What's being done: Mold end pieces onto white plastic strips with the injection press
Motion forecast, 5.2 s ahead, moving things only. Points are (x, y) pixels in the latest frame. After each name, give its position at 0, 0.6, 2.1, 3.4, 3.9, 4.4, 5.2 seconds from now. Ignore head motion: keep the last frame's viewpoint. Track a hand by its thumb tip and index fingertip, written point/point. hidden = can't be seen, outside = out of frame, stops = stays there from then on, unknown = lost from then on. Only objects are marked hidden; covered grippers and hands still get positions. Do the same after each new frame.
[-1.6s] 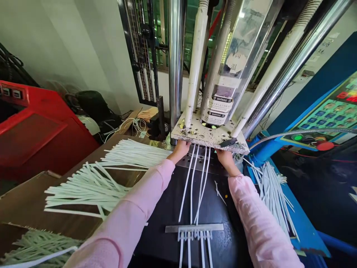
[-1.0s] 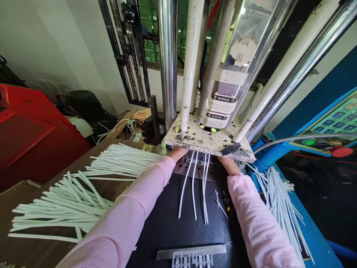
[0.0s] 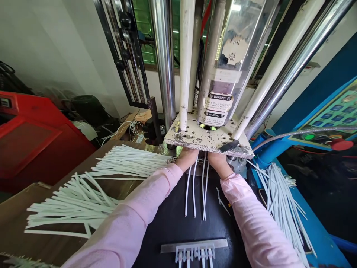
metal fixture bar: (194, 246) (194, 246) (194, 246) outside (187, 255) (210, 222) (196, 231)
bunch of four white strips: (195, 261) (195, 261) (195, 261) outside (169, 241) (166, 253) (144, 235)
left hand: (197, 151)/(200, 147) (166, 235)/(161, 197) outside/(157, 236) (150, 263)/(157, 249) unknown
right hand: (206, 149)/(205, 139) (244, 248)/(241, 213) outside/(240, 255) outside outside (208, 244)/(217, 249) (199, 245)/(203, 232)

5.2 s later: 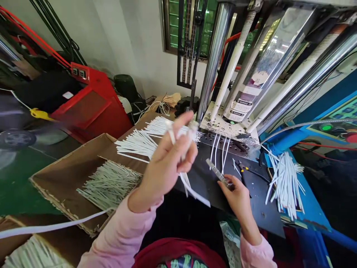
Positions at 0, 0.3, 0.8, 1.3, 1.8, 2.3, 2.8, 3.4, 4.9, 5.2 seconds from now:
metal fixture bar: (219, 174) (206, 180) (208, 182) (208, 182) (208, 182) (208, 182) (208, 181) (209, 182) (202, 182) (202, 182)
bunch of four white strips: (184, 170) (147, 127) hidden hidden hidden hidden hidden hidden hidden hidden
white plastic strip: hidden hidden hidden hidden (166, 129) hidden (192, 206) (199, 230) (205, 208) (205, 208)
white plastic strip: hidden hidden (171, 137) (173, 142) (182, 140) (283, 188) (241, 234) (231, 233) (220, 209) (220, 209)
white plastic strip: hidden hidden hidden hidden hidden hidden hidden hidden (178, 133) (209, 143)
left hand: (190, 138)/(198, 124) (187, 141)/(190, 139) (185, 146)/(187, 144) (189, 150)/(192, 151) (189, 133)/(191, 134) (186, 127)/(196, 125) (178, 163)/(188, 160) (206, 177)/(208, 181) (193, 130)/(197, 129) (200, 130)/(201, 132)
right hand: (221, 180)/(222, 178) (210, 184)/(209, 180) (196, 149)/(195, 148) (199, 154)/(197, 152) (206, 150)/(202, 150) (275, 157)/(276, 153) (218, 187)/(214, 187) (215, 188)/(213, 186) (200, 141)/(198, 141) (237, 149)/(235, 146)

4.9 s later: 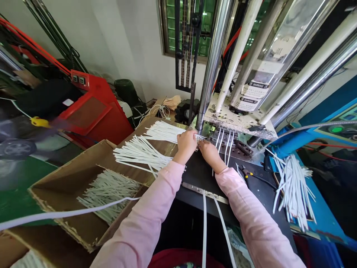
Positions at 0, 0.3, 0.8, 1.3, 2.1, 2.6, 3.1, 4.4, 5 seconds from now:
metal fixture bar: (205, 193) (205, 193) (205, 193) (205, 193) (209, 193) (208, 191) (211, 194) (217, 179) (229, 144)
metal fixture bar: hidden hidden hidden hidden hidden hidden hidden (220, 170) (220, 189)
bunch of four white strips: (225, 147) (225, 147) (225, 147) (225, 147) (225, 147) (225, 147) (225, 147) (222, 214) (214, 222)
white plastic strip: (205, 231) (205, 231) (205, 231) (205, 231) (205, 231) (205, 231) (205, 231) (185, 201) (215, 182)
white plastic strip: (225, 232) (225, 232) (225, 232) (225, 232) (225, 232) (225, 232) (225, 232) (198, 202) (217, 183)
white plastic strip: (170, 134) (173, 136) (175, 136) (177, 168) (184, 243) (184, 239) (186, 222) (167, 198) (208, 181)
white plastic strip: (177, 138) (210, 148) (260, 235) (243, 250) (255, 245) (245, 251) (236, 244) (217, 223) (232, 191)
left hand: (194, 135)/(197, 133) (200, 134)/(201, 136) (197, 125)/(199, 125) unknown
right hand: (200, 145)/(199, 145) (240, 155)/(237, 151) (231, 190)/(228, 190) (220, 197)/(217, 198) (223, 196)/(220, 197) (219, 194)/(216, 195) (242, 177)/(240, 171) (241, 163)/(238, 170) (241, 149)/(237, 146)

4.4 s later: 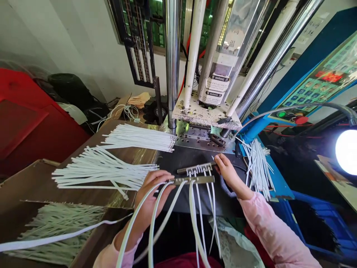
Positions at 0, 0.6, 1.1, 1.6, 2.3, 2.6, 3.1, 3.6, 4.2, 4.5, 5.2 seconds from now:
metal fixture bar: (191, 180) (202, 139) hidden hidden hidden hidden (201, 128) hidden hidden hidden hidden
metal fixture bar: (197, 167) (198, 186) (198, 186) (198, 186) (198, 186) (198, 186) (198, 186) (198, 186) (196, 186) (195, 190) (195, 193)
bunch of four white strips: (205, 208) (199, 217) (199, 217) (199, 217) (199, 217) (199, 217) (199, 217) (199, 217) (202, 226) (204, 226) (189, 222)
white plastic strip: (153, 220) (190, 183) (191, 164) (192, 153) stops
white plastic strip: (167, 216) (193, 183) (199, 165) (202, 154) stops
white plastic strip: (133, 220) (184, 183) (187, 165) (188, 153) stops
white plastic strip: (195, 227) (210, 185) (208, 167) (207, 154) stops
left hand: (171, 183)/(174, 179) (191, 140)/(194, 132) unknown
right hand: (215, 156)/(214, 163) (214, 143)/(211, 140) unknown

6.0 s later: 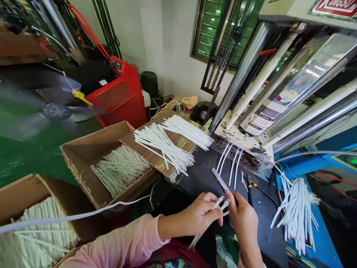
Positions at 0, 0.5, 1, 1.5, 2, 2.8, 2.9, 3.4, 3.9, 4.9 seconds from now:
metal fixture bar: (222, 184) (217, 188) (216, 200) (216, 200) (216, 200) (218, 203) (218, 202) (211, 190) (214, 193) (214, 193)
bunch of four white strips: (209, 221) (214, 185) (172, 149) hidden hidden hidden hidden hidden hidden hidden
left hand: (225, 214)/(218, 232) (211, 149)/(220, 154) (197, 156)/(197, 151) (192, 160)/(192, 158) (191, 160)/(192, 158) (209, 184)/(211, 180) (211, 191)/(212, 189) (204, 153)/(207, 155) (198, 148)/(200, 150) (204, 138)/(209, 139)
right hand: (226, 192)/(228, 203) (222, 195)/(224, 197) (248, 188)/(249, 188) (242, 178)/(246, 179) (244, 187)/(243, 183) (256, 240)/(253, 226) (239, 222)/(236, 210) (223, 188)/(217, 187) (214, 163)/(210, 161) (213, 161)/(209, 160)

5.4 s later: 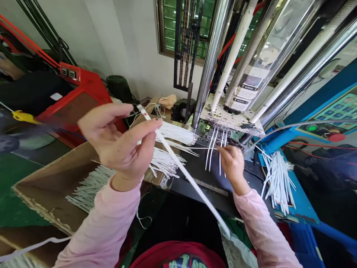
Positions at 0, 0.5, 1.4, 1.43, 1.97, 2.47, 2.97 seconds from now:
white plastic strip: (181, 167) (172, 198) (190, 221) (190, 219) (194, 217) stops
white plastic strip: (195, 148) (255, 220) (230, 225) (228, 226) stops
white plastic strip: hidden hidden hidden hidden (167, 143) (173, 166) (180, 200)
white plastic strip: hidden (179, 146) (179, 146) (179, 146) (178, 147) (186, 140) (299, 217)
left hand: (155, 130)/(160, 120) (203, 181)/(207, 183) (204, 187)/(208, 188) (203, 185)/(208, 186) (196, 149)/(197, 152) unknown
right hand: (223, 152)/(218, 148) (231, 185)/(230, 184) (213, 190)/(210, 191) (213, 190)/(210, 191) (206, 161)/(203, 157) (206, 148)/(204, 149) (276, 185)/(276, 180)

